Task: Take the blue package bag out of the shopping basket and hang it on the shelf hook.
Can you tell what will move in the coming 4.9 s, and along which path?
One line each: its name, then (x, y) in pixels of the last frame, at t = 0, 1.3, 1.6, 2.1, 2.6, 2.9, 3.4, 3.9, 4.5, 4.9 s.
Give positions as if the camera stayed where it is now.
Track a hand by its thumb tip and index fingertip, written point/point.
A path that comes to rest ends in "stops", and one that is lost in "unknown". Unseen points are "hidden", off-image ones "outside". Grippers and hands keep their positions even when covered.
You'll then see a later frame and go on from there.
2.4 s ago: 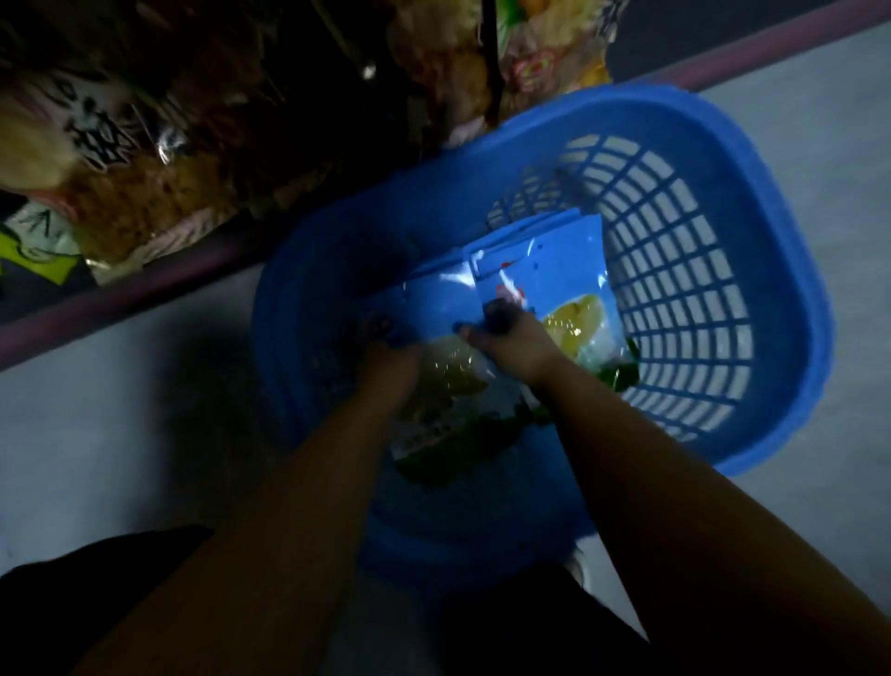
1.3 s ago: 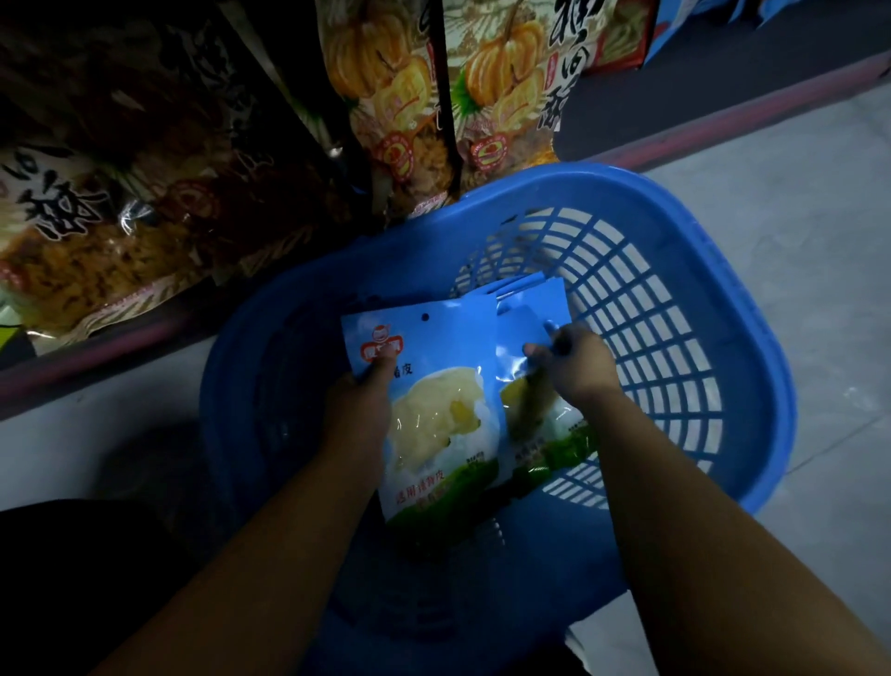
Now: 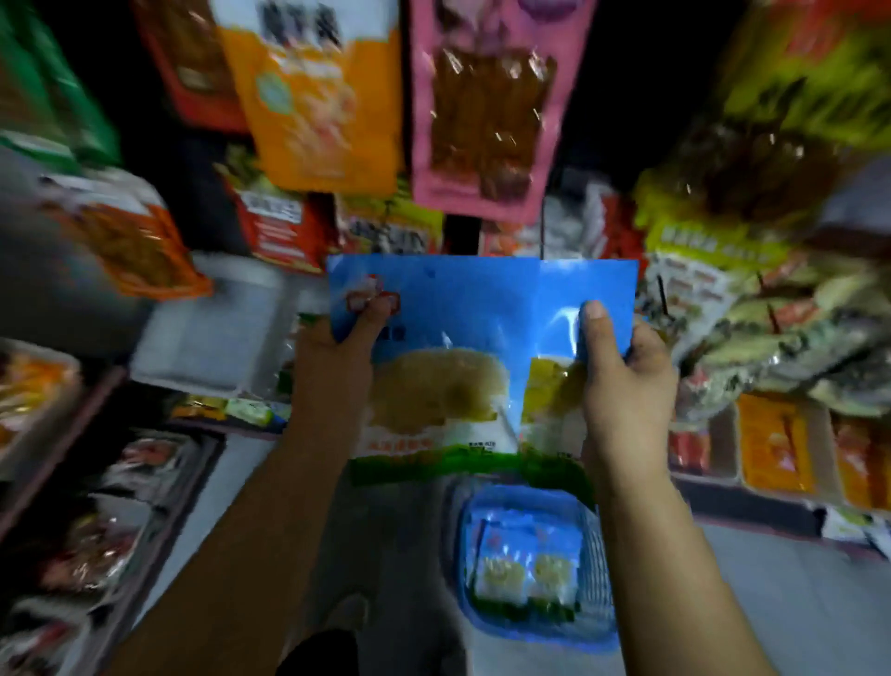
blue snack bag: (429, 369) outside outside outside outside outside hidden hidden hidden hidden
blue snack bag: (568, 376) outside outside outside outside outside outside outside outside outside
right hand: (596, 301)/(582, 345) outside outside outside outside outside outside unknown

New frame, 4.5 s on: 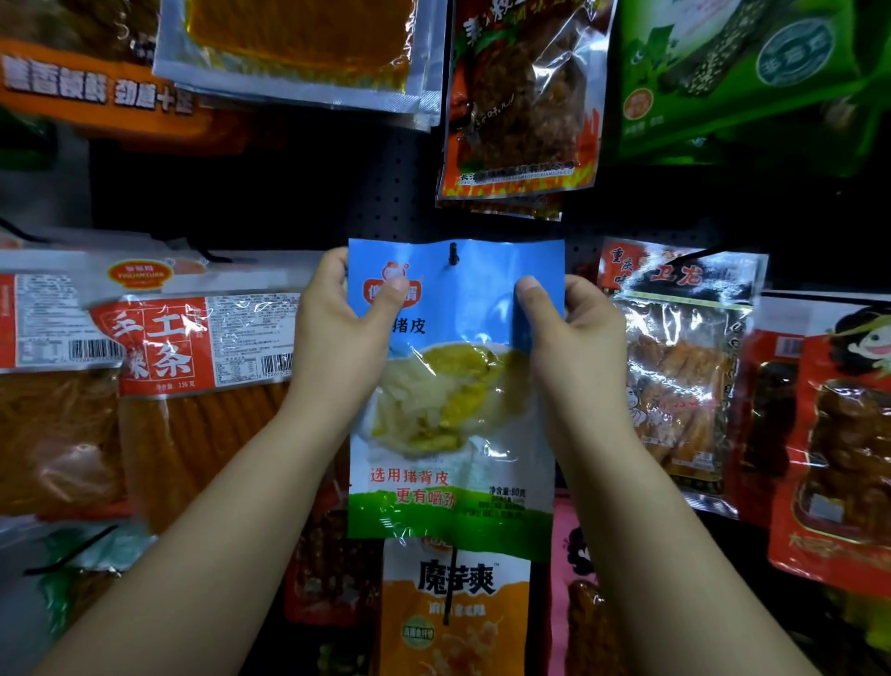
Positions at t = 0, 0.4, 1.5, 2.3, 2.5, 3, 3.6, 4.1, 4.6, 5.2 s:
blue snack bag: (454, 397) (462, 373) (460, 342) (460, 355) stops
left hand: (402, 266)/(390, 259) (428, 331)/(370, 260) (448, 326)/(415, 281) (448, 430)/(424, 378) (449, 527)/(449, 505) outside outside outside outside outside
right hand: (526, 275)/(514, 290) (506, 344)/(555, 297) (477, 347)/(522, 306) (484, 436)/(522, 392) (524, 556)/(526, 520) outside outside outside outside outside

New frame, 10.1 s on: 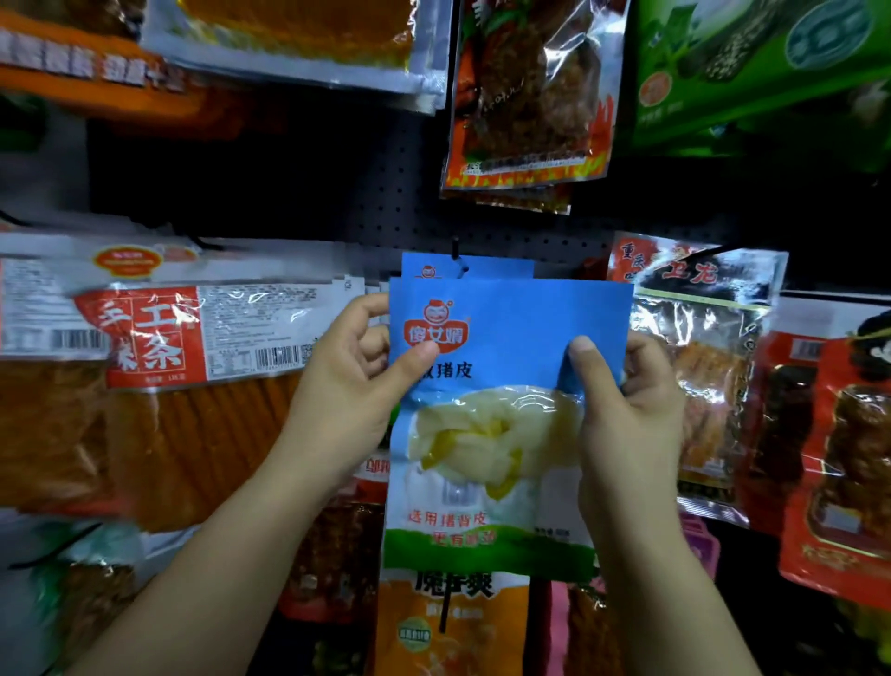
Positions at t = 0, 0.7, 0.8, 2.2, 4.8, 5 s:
blue snack bag: (498, 428) (448, 383) (445, 382) (463, 345) hidden hidden
left hand: (437, 346)/(424, 302) (387, 275)/(375, 235) (380, 273)/(370, 233) (429, 357)/(412, 324) outside outside
right hand: (577, 336)/(577, 345) (535, 265)/(521, 297) (532, 260)/(526, 299) (494, 380)/(515, 365) outside outside

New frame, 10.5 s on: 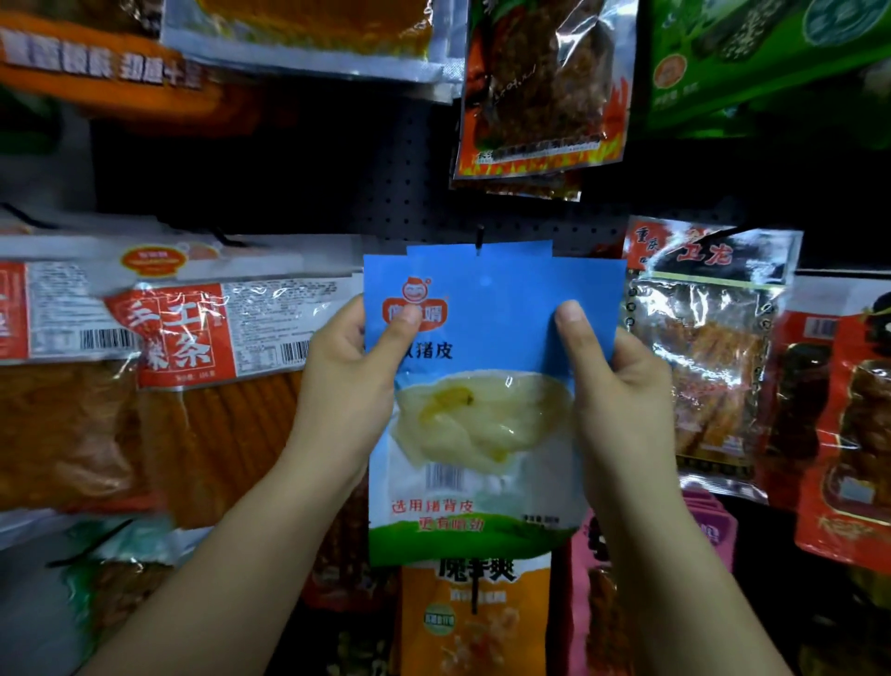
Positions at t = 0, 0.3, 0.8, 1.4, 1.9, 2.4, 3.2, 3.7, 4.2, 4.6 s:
blue snack bag: (483, 408) (473, 373) (468, 382) (479, 346) (476, 348) (481, 399) hidden hidden hidden hidden
left hand: (414, 303)/(430, 296) (404, 262)/(417, 253) (413, 271)/(423, 272) (431, 288)/(420, 279) (435, 361)/(401, 322) (475, 641)/(474, 622) outside unknown
right hand: (566, 305)/(531, 320) (556, 260)/(525, 299) (539, 269)/(520, 309) (527, 321)/(529, 335) (508, 395)/(546, 364) outside/(603, 672) outside outside outside outside

